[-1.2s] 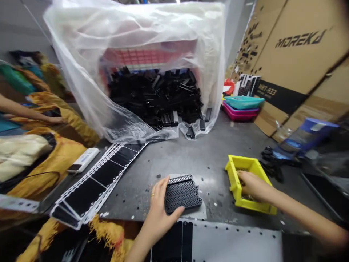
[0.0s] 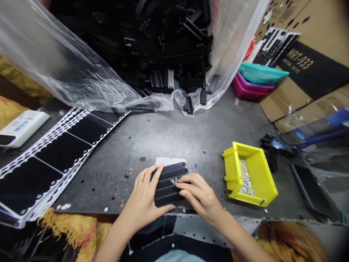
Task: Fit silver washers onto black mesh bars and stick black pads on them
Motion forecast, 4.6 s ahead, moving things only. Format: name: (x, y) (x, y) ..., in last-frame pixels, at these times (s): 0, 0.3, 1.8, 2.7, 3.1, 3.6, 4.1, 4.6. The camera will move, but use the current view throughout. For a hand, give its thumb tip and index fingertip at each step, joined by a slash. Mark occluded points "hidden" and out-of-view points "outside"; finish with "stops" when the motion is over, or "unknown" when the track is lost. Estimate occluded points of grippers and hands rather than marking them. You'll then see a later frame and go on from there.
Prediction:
pinch of silver washers: (174, 180) (174, 181) (174, 183) (174, 183) (173, 186) (175, 192) (175, 192) hidden
left hand: (171, 205)/(164, 165) (169, 183)/(174, 179) (148, 186)/(160, 171) (150, 186)/(155, 181) (149, 192)/(153, 180) (172, 190)/(175, 186) (152, 194)/(158, 191) (151, 196)/(159, 190)
right hand: (185, 190)/(178, 185) (180, 179)/(177, 178) (188, 173)/(186, 173) (188, 181)/(186, 176) (177, 182)/(175, 182) (190, 183)/(188, 180) (194, 188)/(190, 180) (179, 192)/(178, 193)

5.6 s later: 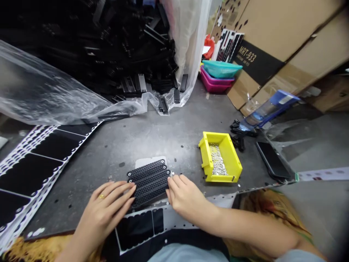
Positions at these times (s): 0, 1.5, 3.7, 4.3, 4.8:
set of black mesh bars: (149, 182) (157, 181) (153, 186) (153, 184) (152, 180)
left hand: (128, 200)/(137, 190) (161, 197)/(149, 164) (157, 212)/(128, 174) (157, 210)/(129, 173) (150, 199)/(131, 171)

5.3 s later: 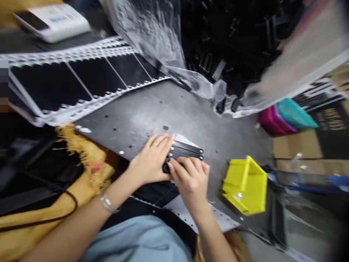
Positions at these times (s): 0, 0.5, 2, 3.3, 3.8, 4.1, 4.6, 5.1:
left hand: (173, 171)/(172, 137) (172, 171)/(172, 138) (161, 164)/(172, 137) (159, 162)/(172, 137) (173, 177)/(175, 137) (173, 175)/(175, 135) (170, 173)/(174, 136) (174, 178)/(169, 139)
right hand: (169, 165)/(169, 162) (168, 166)/(167, 163) (163, 178)/(162, 172) (159, 178)/(160, 184) (188, 165)/(186, 165) (203, 180)/(201, 176) (193, 171)/(191, 174) (252, 178)/(245, 169)

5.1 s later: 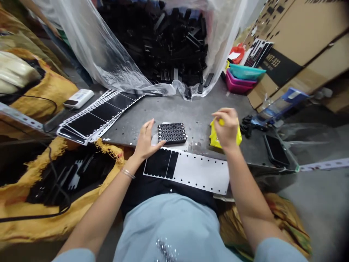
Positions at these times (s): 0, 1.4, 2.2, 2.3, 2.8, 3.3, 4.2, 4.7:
partly used white pad sheet: (187, 167) (179, 168) (184, 168) (185, 169) (187, 164) (181, 162) (192, 170) (184, 165)
black adhesive pad strip: hidden (191, 169) (168, 142) (168, 141) (170, 140) (173, 139) stops
black adhesive pad strip: hidden hidden hidden hidden hidden (171, 148) (196, 136) (166, 136)
left hand: (166, 143)/(154, 123) (167, 157)/(169, 158) (156, 141)/(159, 144) (157, 142)/(159, 145) (158, 142)/(158, 146) (164, 152)/(161, 154) (162, 151)/(160, 151) (157, 137)/(159, 139)
right hand: (215, 120)/(208, 118) (203, 173)/(203, 171) (167, 143)/(162, 143) (166, 143)/(161, 142) (183, 137)/(180, 136) (182, 151)/(176, 142) (194, 141)/(195, 135) (165, 138)/(162, 137)

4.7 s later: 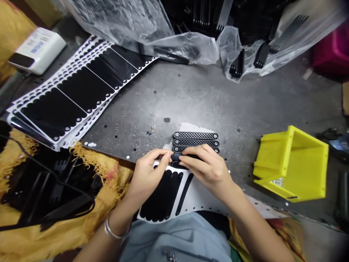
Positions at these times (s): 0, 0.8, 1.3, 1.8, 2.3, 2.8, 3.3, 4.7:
partly used white pad sheet: (203, 198) (201, 195) (212, 192) (203, 193) (202, 192) (199, 193) (218, 202) (201, 198)
black adhesive pad strip: (185, 158) (191, 157) (195, 157) stops
black adhesive pad strip: hidden hidden (188, 229) (184, 151) (190, 149) (192, 150) (196, 149) (196, 149)
left hand: (169, 155)/(172, 156) (173, 154)/(168, 157) (171, 159)/(167, 155) (168, 148)/(171, 149) (173, 147)/(171, 151) (173, 147)/(170, 149) (179, 160)/(178, 155) (153, 160)/(153, 156)
right hand: (183, 163)/(179, 159) (215, 160)/(210, 156) (203, 255)/(201, 238) (181, 156)/(178, 154) (205, 153)/(199, 146) (216, 153)/(210, 147) (186, 184)/(178, 178) (217, 168)/(219, 155)

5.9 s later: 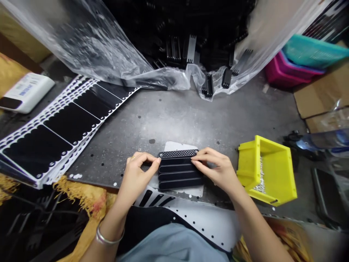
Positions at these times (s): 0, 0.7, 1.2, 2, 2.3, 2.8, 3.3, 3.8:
full sheet of black pads: (68, 125) (56, 133) (99, 169) (169, 228) (173, 223) (174, 214) (174, 211) (180, 211)
black adhesive pad strip: hidden hidden hidden hidden hidden (230, 193) (317, 235) (214, 170)
left hand: (159, 161)/(157, 168) (94, 116)/(98, 114) unknown
right hand: (195, 162)/(190, 162) (216, 184)/(209, 179) outside/(192, 217) (236, 233)/(235, 211) (228, 211)/(233, 192) (232, 200)/(238, 188) (348, 243)/(347, 238) (204, 169)/(208, 161)

